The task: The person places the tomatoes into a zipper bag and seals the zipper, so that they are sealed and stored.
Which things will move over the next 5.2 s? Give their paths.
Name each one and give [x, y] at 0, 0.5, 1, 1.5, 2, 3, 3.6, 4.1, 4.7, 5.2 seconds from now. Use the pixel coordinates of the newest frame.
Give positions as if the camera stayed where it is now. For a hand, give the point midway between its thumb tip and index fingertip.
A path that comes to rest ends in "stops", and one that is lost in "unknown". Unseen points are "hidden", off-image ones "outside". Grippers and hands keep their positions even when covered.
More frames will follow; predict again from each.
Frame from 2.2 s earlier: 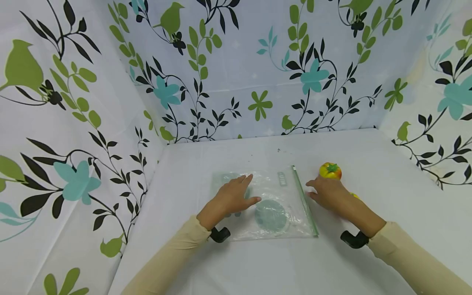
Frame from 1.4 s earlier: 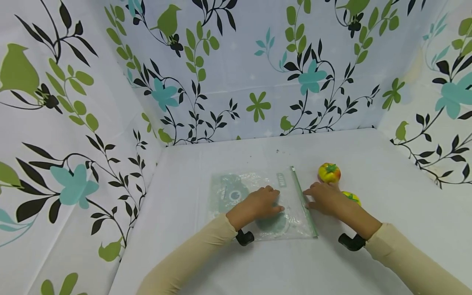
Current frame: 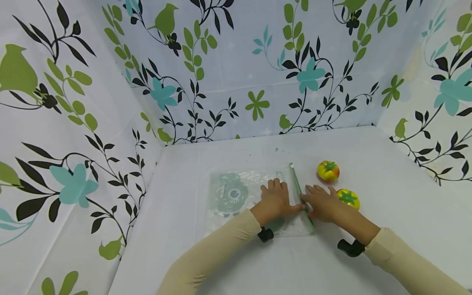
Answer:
yellow-red tomato: [328, 171] [328, 171] [328, 171] [328, 171] [328, 171] [328, 171] [327, 171] [326, 171] [325, 172] [313, 174]
left hand: [289, 196] [282, 196] [270, 195] [263, 199] [262, 198] stops
right hand: [299, 206] [297, 207] [299, 206] [298, 206] [296, 201] [327, 169] [328, 172] unknown

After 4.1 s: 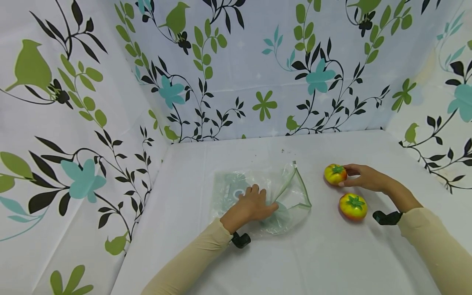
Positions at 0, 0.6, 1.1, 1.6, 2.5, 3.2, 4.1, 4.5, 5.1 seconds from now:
yellow-red tomato: [334, 174] [333, 175] [321, 177] [307, 186] [292, 194] [286, 191] [278, 184] [276, 176] [278, 176]

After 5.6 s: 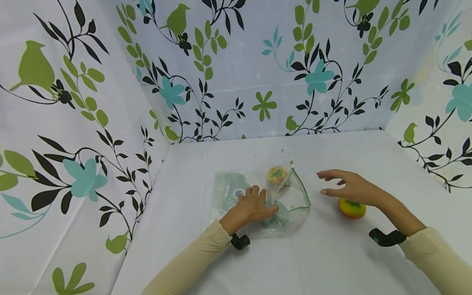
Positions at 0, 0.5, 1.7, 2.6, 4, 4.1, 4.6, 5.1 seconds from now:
yellow-red tomato: [353, 206] [353, 206] [352, 206] [318, 189] [287, 198] stops
left hand: [267, 197] [266, 197] [267, 197] [267, 196] [268, 197] [268, 196] [267, 190] [265, 180]
right hand: [314, 184] [348, 192] [352, 205] [317, 190] [292, 200] [292, 200] [292, 199] [300, 198]

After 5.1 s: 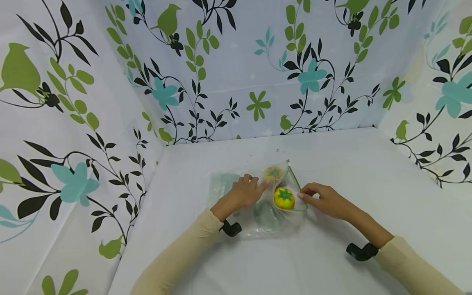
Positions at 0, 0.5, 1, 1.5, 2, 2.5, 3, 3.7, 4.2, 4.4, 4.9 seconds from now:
clear zipper bag with green print: [256, 204] [257, 205] [257, 206] [255, 208] [255, 211] [258, 219] [255, 223] stops
yellow-red tomato: [274, 175] [274, 175] [274, 175] [272, 176] [259, 185] [252, 192] [246, 198] stops
yellow-red tomato: [284, 198] [288, 198] [289, 199] [287, 199] [281, 196] [278, 192] [271, 198] stops
left hand: [259, 180] [273, 163] [282, 160] [278, 162] [263, 159] [244, 164] [233, 173] [227, 178] [229, 175] [230, 172] [227, 176]
right hand: [295, 197] [304, 214] [297, 228] [297, 224] [300, 214] [305, 203] [302, 198] [302, 193] [303, 193] [303, 193] [302, 187]

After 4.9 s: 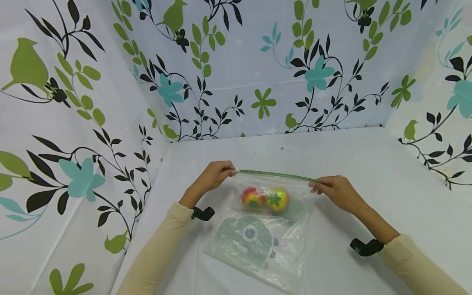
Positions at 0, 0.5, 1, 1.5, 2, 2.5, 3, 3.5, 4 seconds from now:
yellow-red tomato: [277, 199] [278, 198] [278, 197] [278, 199] [278, 199] [277, 198] [277, 197] [275, 195] [270, 192]
right hand: [307, 187] [296, 180] [253, 176] [234, 172] [233, 173] [240, 174] [251, 176] [268, 177] [287, 174]

